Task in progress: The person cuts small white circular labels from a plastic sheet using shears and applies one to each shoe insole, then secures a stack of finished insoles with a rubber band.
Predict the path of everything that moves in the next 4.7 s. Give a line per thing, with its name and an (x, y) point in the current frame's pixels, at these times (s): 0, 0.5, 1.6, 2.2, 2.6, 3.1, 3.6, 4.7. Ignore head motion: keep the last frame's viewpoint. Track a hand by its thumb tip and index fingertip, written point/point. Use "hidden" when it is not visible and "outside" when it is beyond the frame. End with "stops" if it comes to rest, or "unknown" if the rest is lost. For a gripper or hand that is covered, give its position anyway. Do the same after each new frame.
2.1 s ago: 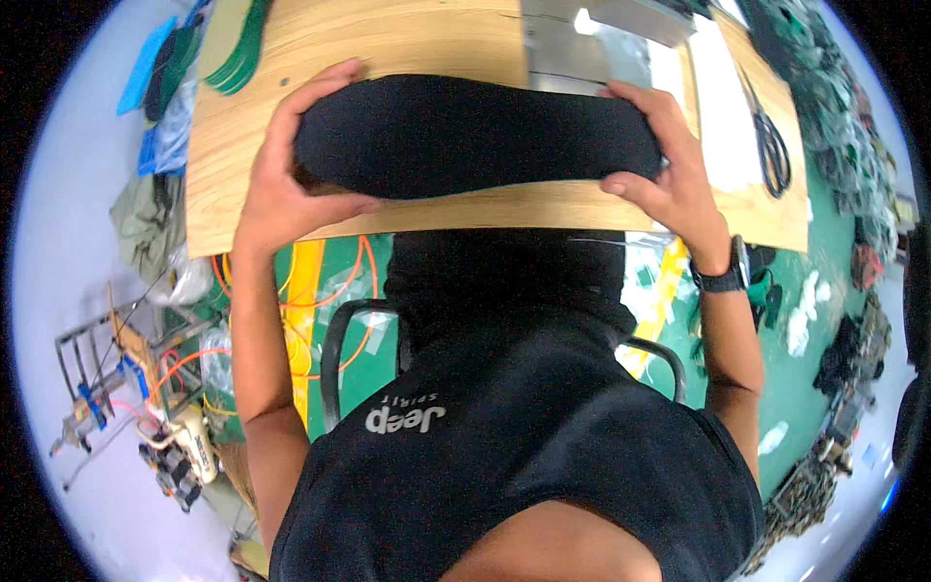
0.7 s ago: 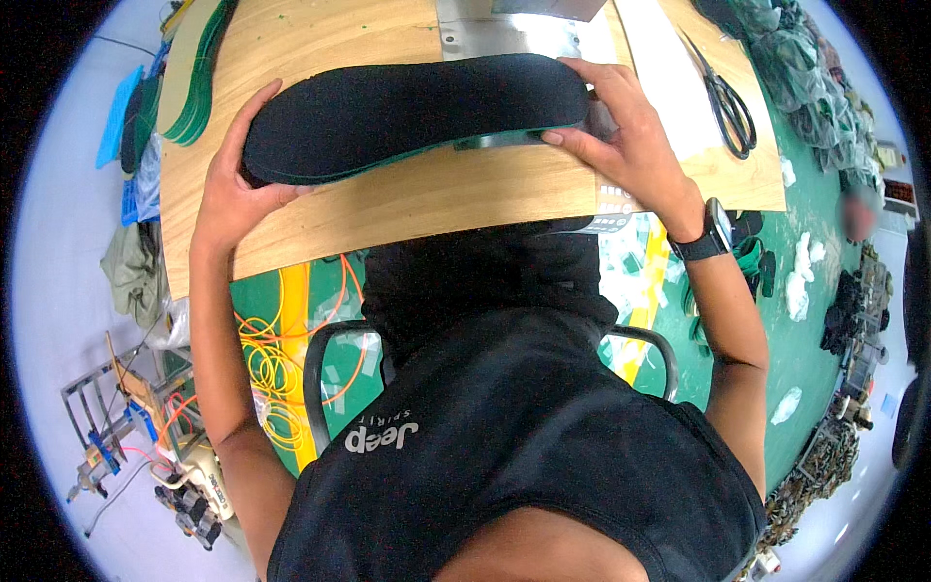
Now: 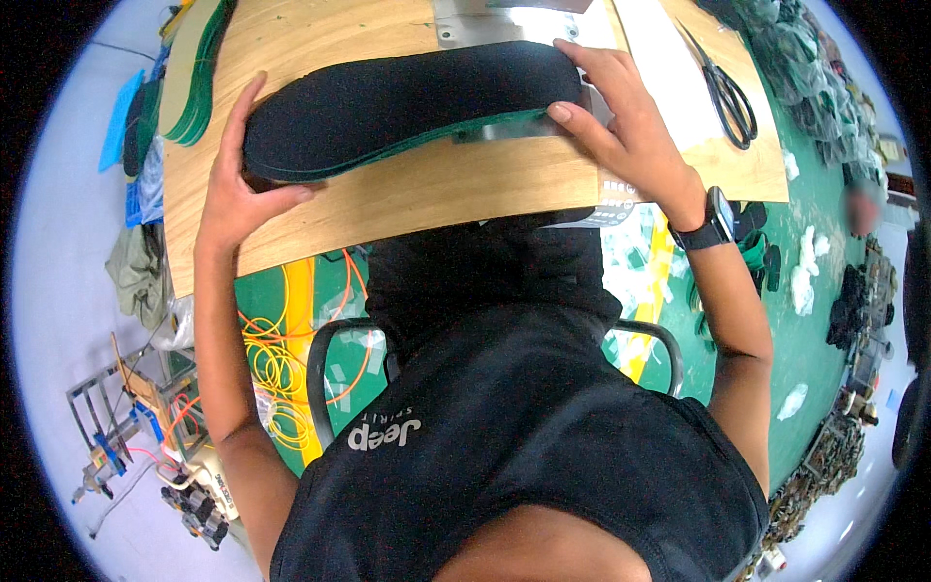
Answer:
stack of black and green insoles: (415, 105) (417, 106) (401, 44) (401, 44) (401, 44) (401, 44) (417, 40) (422, 41)
clear plastic strip of white labels: (617, 196) (617, 196) (617, 196) (561, 195) (489, 166) (494, 122) (515, 120) (528, 115)
left hand: (315, 190)/(260, 75) (313, 188)/(261, 75) (294, 107)/(232, 38) (539, 144)/(527, 165) (483, 106)/(495, 101) (431, 40)/(425, 17) (433, 65)/(417, 2) (438, 63)/(423, 6)
right hand: (554, 113)/(564, 41) (550, 126)/(561, 49) (572, 42)/(594, 11) (589, 183)/(591, 151) (500, 194)/(512, 174) (502, 121)/(479, 141) (523, 96)/(505, 118) (529, 48)/(509, 68)

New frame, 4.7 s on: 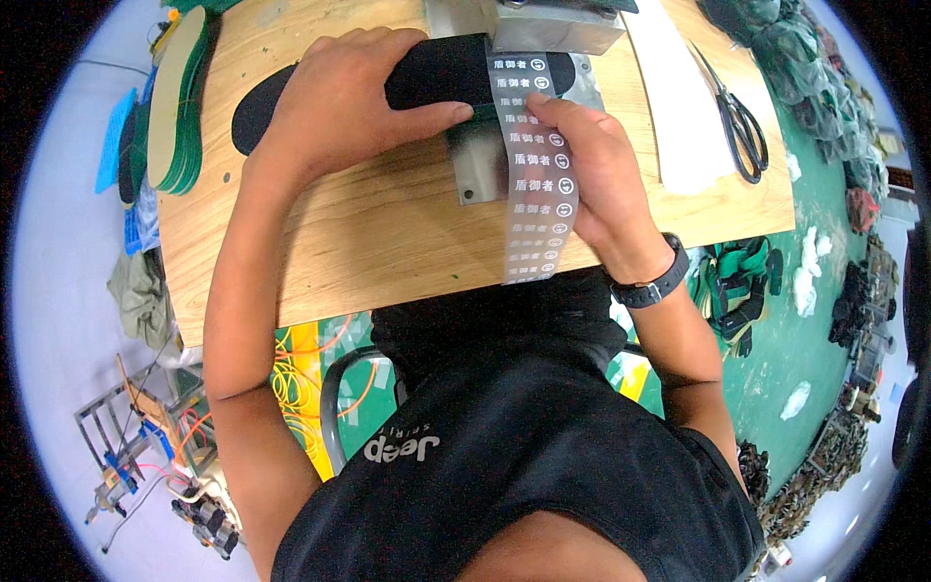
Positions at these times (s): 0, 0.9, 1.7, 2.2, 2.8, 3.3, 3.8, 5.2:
clear plastic strip of white labels: (538, 167) (541, 174) (544, 164) (544, 172) (542, 173) (565, 168) (590, 190) (545, 173)
left hand: (440, 107)/(421, 39) (440, 105)/(435, 45) (381, 67)/(389, 58) (390, 73)/(398, 55) (439, 107)/(437, 30) (365, 42)/(361, 48) (368, 43)/(362, 50) (443, 113)/(420, 44)
right hand: (540, 95)/(518, 117) (541, 87)/(523, 106) (549, 97)/(532, 122) (545, 85)/(528, 113) (554, 90)/(536, 118) (581, 97)/(561, 111) (623, 106)/(597, 111) (559, 97)/(540, 118)

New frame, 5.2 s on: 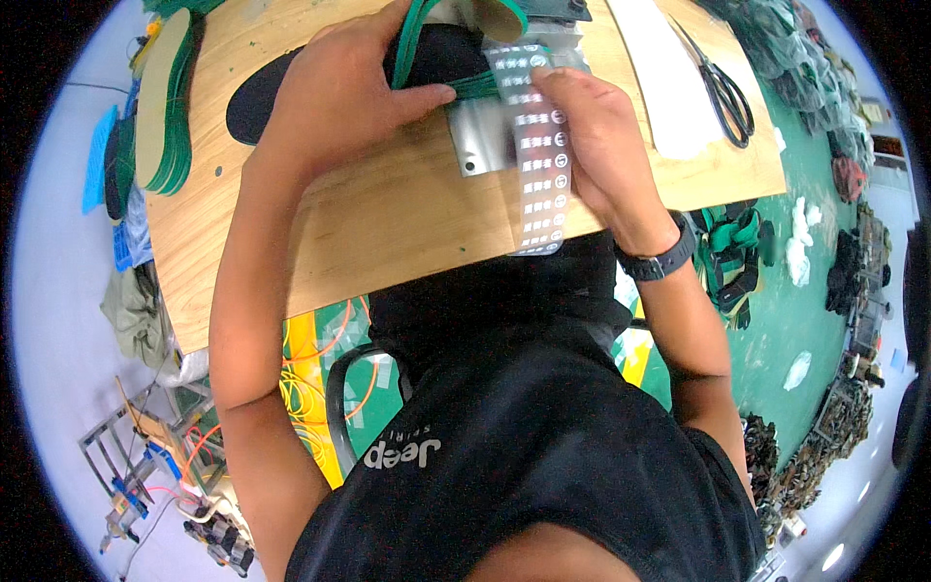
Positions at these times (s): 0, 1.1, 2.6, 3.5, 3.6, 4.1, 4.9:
stack of black and green insoles: (415, 61) (390, 74) (401, 61) (407, 60) (410, 61) (386, 74) (390, 75)
left hand: (436, 90)/(410, 26) (337, 30)/(336, 30) (433, 91)/(404, 40) (451, 84)/(428, 3) (444, 86)/(417, 16) (337, 31)/(332, 34) (335, 25)/(329, 29)
right hand: (551, 68)/(533, 89) (547, 79)/(532, 97) (538, 65)/(536, 98) (543, 70)/(536, 97) (550, 71)/(539, 99) (563, 65)/(553, 85) (541, 78)/(535, 108)

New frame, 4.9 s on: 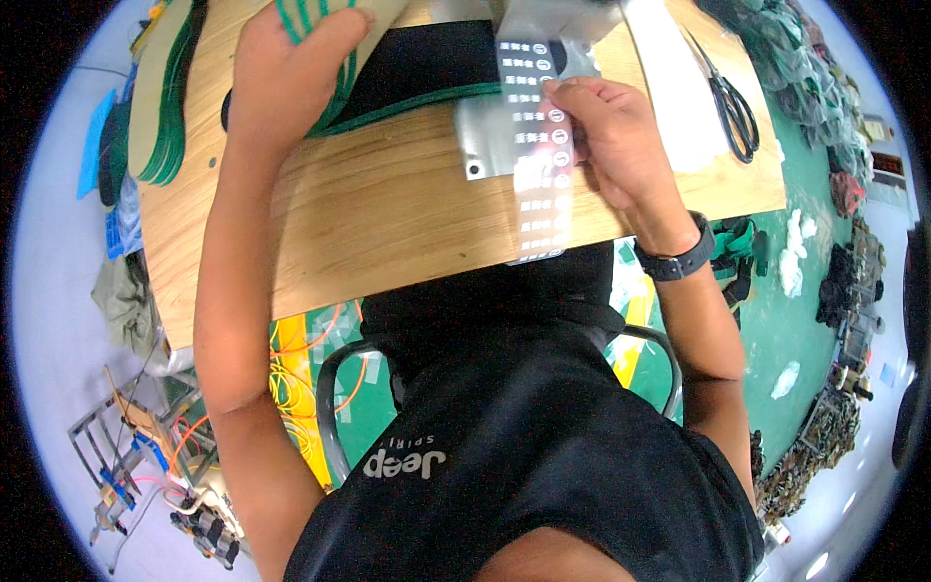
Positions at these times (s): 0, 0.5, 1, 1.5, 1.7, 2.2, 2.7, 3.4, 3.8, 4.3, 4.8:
stack of black and green insoles: (396, 73) (422, 62) (415, 44) (385, 76) (385, 74) (389, 77) (391, 69) (415, 61) (419, 58) (408, 59) (385, 68)
clear plastic strip of white labels: (540, 145) (535, 159) (593, 161) (538, 144) (540, 144) (532, 157) (536, 141) (538, 155) (536, 157) (565, 148) (540, 143)
left hand: (341, 17)/(334, 21) (436, 102)/(420, 1) (417, 50)/(405, 7) (339, 16)/(331, 12) (334, 17)/(324, 9) (347, 44)/(328, 26) (360, 24)/(353, 18) (389, 33)/(375, 10) (438, 86)/outside (381, 32)/(372, 4) (338, 25)/(330, 21)
right hand: (552, 85)/(544, 114) (546, 81)/(538, 116) (621, 88)/(598, 98) (547, 90)/(538, 116) (546, 89)/(538, 116) (543, 88)/(537, 126) (564, 73)/(545, 116) (546, 91)/(540, 115) (546, 91)/(540, 121) (579, 100)/(572, 124) (543, 77)/(538, 100)

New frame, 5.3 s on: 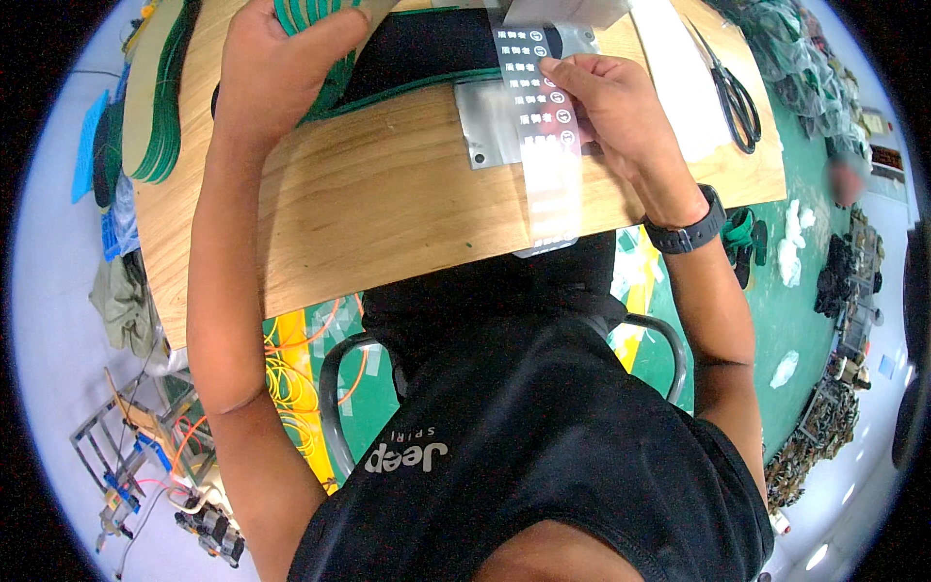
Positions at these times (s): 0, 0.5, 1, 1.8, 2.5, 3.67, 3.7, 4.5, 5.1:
stack of black and green insoles: (386, 61) (411, 49) (415, 46) (378, 54) (384, 59) (371, 60) (371, 59) (379, 65) (396, 39)
clear plastic strip of white labels: (547, 138) (546, 148) (578, 138) (542, 131) (543, 142) (547, 133) (546, 134) (545, 147) (567, 147)
left hand: (342, 18)/(322, 4) (449, 70)/outside (397, 48)/outside (335, 19)/(317, 15) (340, 22)/(317, 15) (323, 22)/(298, 12) (324, 23)/(299, 13) (345, 38)/(307, 1) (402, 76)/outside
right hand: (547, 61)/(547, 93) (543, 65)/(537, 89) (593, 73)/(581, 95) (544, 66)/(537, 98) (540, 64)/(536, 95) (541, 67)/(541, 95) (541, 68)/(541, 96) (542, 73)/(542, 105) (596, 76)/(580, 95)

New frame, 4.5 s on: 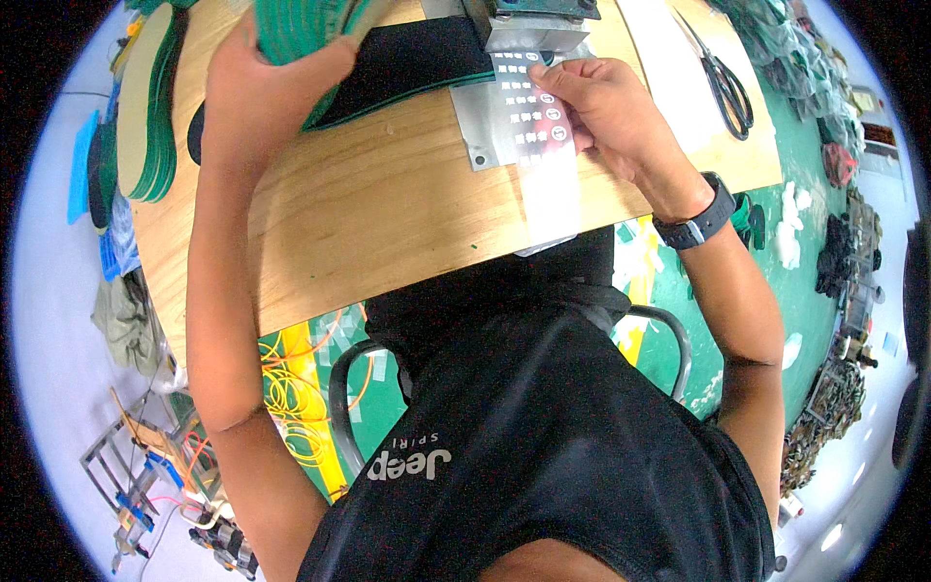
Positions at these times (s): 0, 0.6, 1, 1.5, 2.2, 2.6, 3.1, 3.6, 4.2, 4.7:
stack of black and green insoles: (371, 70) (394, 43) (366, 63) (349, 71) (360, 65) (359, 53) (347, 82) (327, 198) (502, 132) (734, 8)
clear plastic strip of white labels: (541, 143) (551, 137) (555, 133) (539, 130) (537, 140) (527, 128) (633, 107) hidden hidden (630, 110)
rubber-banded bundle of tan, green and black insoles: (150, 99) (150, 99) (150, 99) (150, 99) (150, 99) (150, 99) (150, 99) (150, 99) (142, 100) (140, 115)
left hand: (335, 45)/(295, 9) (396, 79)/outside (343, 45)/(318, 10) (316, 33)/(293, 10) (312, 48)/(293, 30) (338, 58)/(319, 27) (275, 101)/(259, 24) (305, 239)/(269, 125) (113, 127)/(102, 122) (128, 115)/(135, 109)
right hand: (534, 69)/(536, 101) (588, 70)/(574, 90) (568, 56)/(559, 86) (531, 67)/(540, 101) (532, 66)/(541, 101) (541, 74)/(542, 100) outside (353, 189)/(312, 109) (573, 195)/(608, 75) (752, 14)/(738, 13)

